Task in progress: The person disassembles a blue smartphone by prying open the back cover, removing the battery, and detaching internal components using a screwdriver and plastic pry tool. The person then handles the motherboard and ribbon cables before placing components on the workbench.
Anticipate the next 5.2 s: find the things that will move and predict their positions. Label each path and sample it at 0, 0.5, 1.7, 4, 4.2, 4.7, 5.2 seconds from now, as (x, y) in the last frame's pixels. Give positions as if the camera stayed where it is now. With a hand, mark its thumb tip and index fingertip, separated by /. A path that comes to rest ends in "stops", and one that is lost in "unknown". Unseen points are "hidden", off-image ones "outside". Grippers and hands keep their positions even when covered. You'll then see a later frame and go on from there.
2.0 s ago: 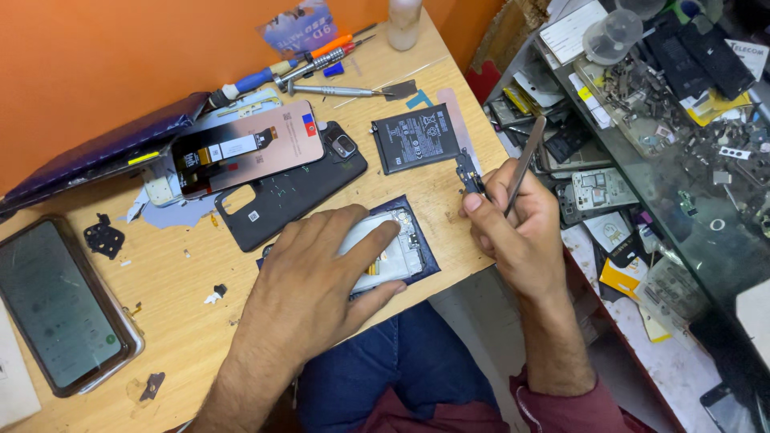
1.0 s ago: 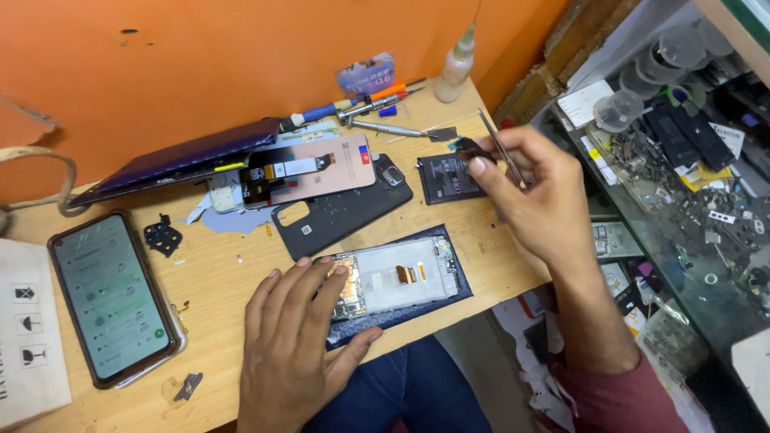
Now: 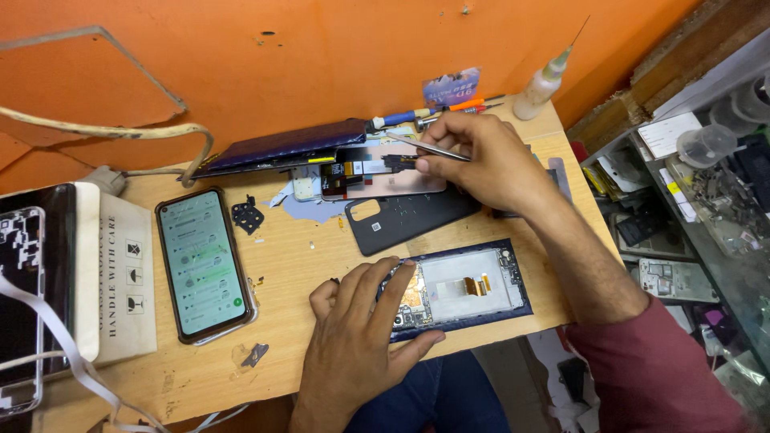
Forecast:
opened smartphone chassis with orange ribbon cable: (451, 286) (458, 294) (417, 293) hidden (427, 286) (441, 275) (460, 273)
small black circuit board: (401, 162) (387, 224) (393, 223) stops
metal tweezers: (427, 147) (408, 209) hidden hidden (526, 134) stops
small thin pry blade: hidden hidden hidden hidden outside (583, 370) (488, 279)
left hand: (441, 340)/(406, 267) (442, 348)/(408, 272) (540, 351)/(427, 259) outside/(711, 378) (581, 343)/(513, 324) (517, 310)/(410, 264) (495, 281)/(399, 229)
right hand: (421, 166)/(424, 157) (408, 226)/(412, 215) (574, 303)/(551, 285) outside outside (583, 374)/(634, 375) (487, 313)/(506, 282)

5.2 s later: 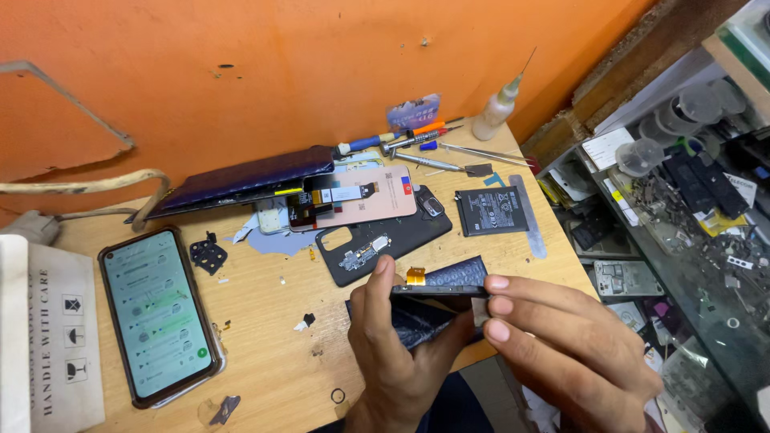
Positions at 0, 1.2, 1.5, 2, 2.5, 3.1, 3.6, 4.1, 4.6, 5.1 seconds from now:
opened smartphone chassis with orange ribbon cable: (438, 296) (432, 299) (431, 304) (439, 318) (466, 318) (466, 328) (484, 326) (496, 331) stops
small thin pry blade: (480, 312) (470, 306) (466, 307) (476, 318) (494, 324) (496, 327) (507, 325) (515, 331) (513, 333) (513, 341)
left hand: (479, 306)/(383, 265) (483, 303)/(390, 273) (471, 304)/(386, 278) (486, 317)/(425, 322) (494, 307)/(474, 320) (518, 321)/(487, 325) (518, 317)/(501, 324) (513, 314)/(506, 324) (519, 321)/(509, 326) (508, 342)/(507, 326)
right hand: (482, 347)/(500, 315) (474, 313)/(487, 299) (469, 312)/(488, 294) (481, 325)/(497, 300) (504, 328)/(511, 310) (517, 336)/(520, 316) (527, 327)/(554, 311) (523, 331)/(547, 324) (516, 333)/(540, 326) (510, 342)/(548, 328)

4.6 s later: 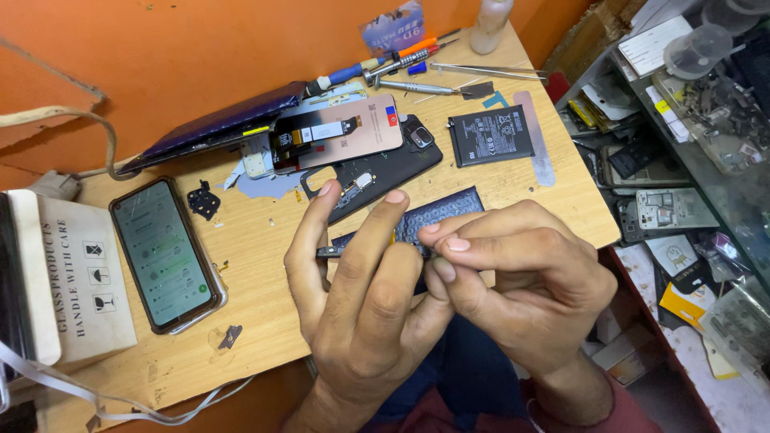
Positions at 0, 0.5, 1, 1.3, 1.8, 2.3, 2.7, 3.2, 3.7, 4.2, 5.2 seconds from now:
opened smartphone chassis with orange ribbon cable: (403, 253) (401, 257) (397, 253) (403, 249) (415, 244) (423, 239) (432, 226) (435, 227) (435, 227) (435, 223) (412, 254)
small thin pry blade: (433, 255) (427, 263) (423, 259) hidden hidden hidden hidden hidden hidden (438, 255) (428, 278)
left hand: (440, 242)/(406, 244) (423, 265)/(406, 245) (415, 266)/(401, 246) (416, 261)/(406, 237) (426, 266)/(413, 233) (433, 259)/(419, 233) (444, 220)/(427, 214) (451, 213)/(432, 219) (447, 215)/(426, 215) (443, 209)/(417, 216) (424, 268)/(396, 247)
right hand: (441, 256)/(459, 246) (430, 265)/(461, 247) (423, 260)/(454, 245) (429, 257)/(459, 243) (436, 263)/(469, 249) (444, 255)/(473, 241) (440, 251)/(471, 241) (438, 259)/(469, 250) (438, 254)/(462, 251) (442, 259)/(458, 256) (440, 280)/(470, 263)

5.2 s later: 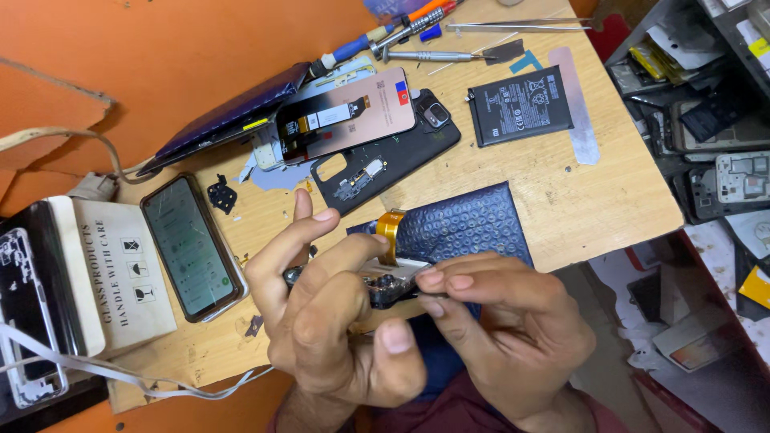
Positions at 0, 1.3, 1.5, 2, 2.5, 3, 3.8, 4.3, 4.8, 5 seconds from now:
opened smartphone chassis with orange ribbon cable: (379, 284) (330, 276) (323, 271) (329, 276) (336, 281) (344, 282) (338, 272) stops
small thin pry blade: (417, 295) (378, 298) (366, 289) (367, 292) (378, 292) (389, 289) (411, 279) (425, 278) stops
left hand: (393, 300)/(360, 276) (281, 287)/(261, 292) (272, 277)/(254, 286) (276, 283)/(261, 293) (281, 289)/(269, 300) (289, 294)/(274, 305) (273, 279)/(265, 291) (270, 279)/(255, 290) stops
right hand: (433, 295)/(465, 280) (383, 303)/(401, 294) (371, 291)/(384, 282) (371, 294)/(383, 283) (384, 293)/(390, 280) (398, 297)/(401, 282) (417, 283)/(421, 270) (433, 276)/(441, 269) (428, 282)/(444, 279) (423, 279)/(441, 276)

